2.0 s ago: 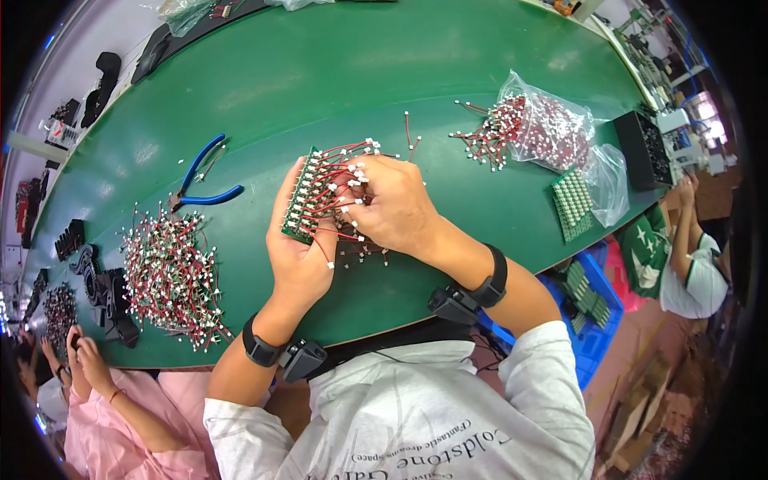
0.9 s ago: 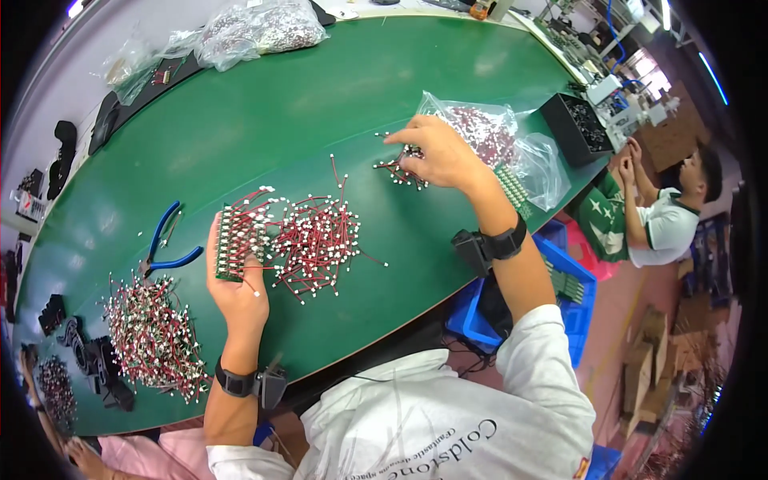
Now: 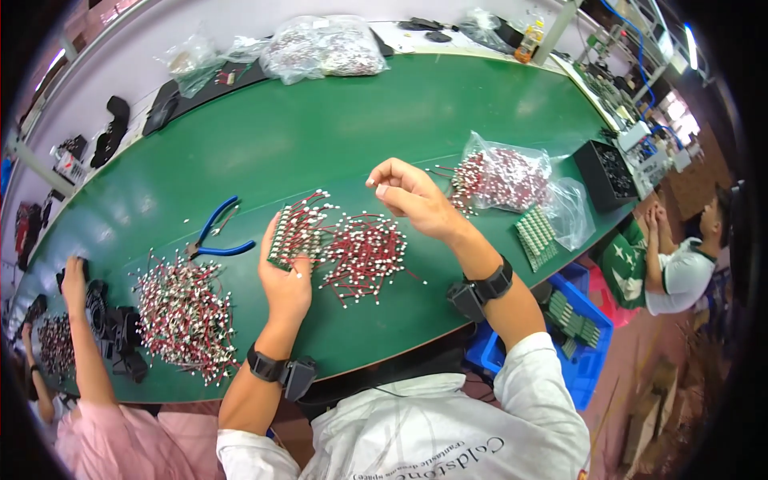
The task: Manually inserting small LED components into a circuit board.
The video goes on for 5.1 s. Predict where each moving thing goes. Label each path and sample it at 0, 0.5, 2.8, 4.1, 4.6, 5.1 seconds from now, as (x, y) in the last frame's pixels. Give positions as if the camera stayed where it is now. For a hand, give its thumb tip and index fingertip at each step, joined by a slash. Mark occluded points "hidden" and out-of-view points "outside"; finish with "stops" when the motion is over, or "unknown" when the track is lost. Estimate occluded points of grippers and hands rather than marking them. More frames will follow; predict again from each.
green circuit board with red wires: (294, 238) (297, 240) (294, 241) hidden (312, 246) (304, 245)
small red LED wire with white ends: (373, 184) (331, 241) hidden hidden hidden hidden
left hand: (303, 250)/(282, 213) (312, 250)/(286, 214) (318, 246)/(289, 213) unknown
right hand: (376, 189)/(370, 186) (339, 246)/(338, 238) (336, 249)/(333, 243) (333, 258)/(335, 243) (338, 259)/(334, 245) (338, 261)/(338, 245)

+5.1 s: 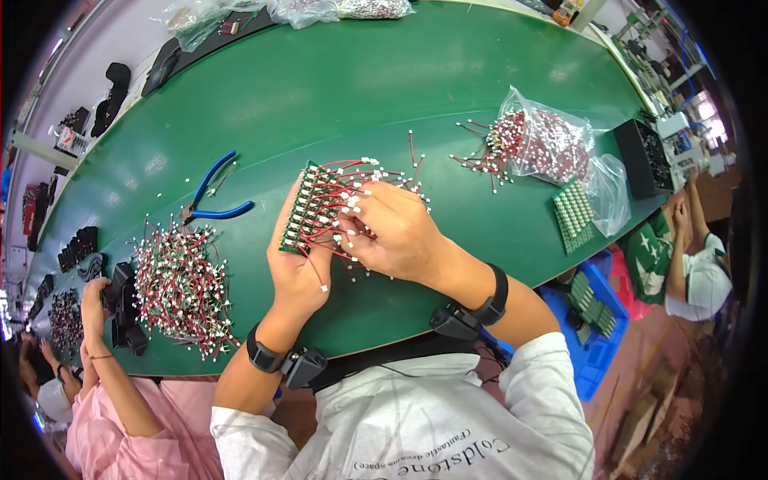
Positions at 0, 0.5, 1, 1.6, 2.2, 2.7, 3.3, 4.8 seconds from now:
green circuit board with red wires: (307, 209) (316, 210) (317, 206) (264, 190) (307, 156) (322, 170) (336, 165) (360, 169)
small red LED wire with white ends: hidden hidden hidden hidden (386, 156) (379, 163) (370, 175) hidden
left hand: (333, 231)/(306, 180) (338, 233)/(315, 178) (335, 228)/(317, 176) (270, 196)/(263, 172) (315, 159)/(306, 141) (332, 174)/(322, 154) (357, 190)/(351, 169) (365, 199)/(362, 164)
right hand: (348, 229)/(348, 210) (347, 228)/(342, 207) (345, 220)/(342, 206) (386, 206)/(376, 185) (388, 161)/(385, 159) (380, 165)/(376, 164) (372, 178)/(374, 176) (378, 181)/(373, 174)

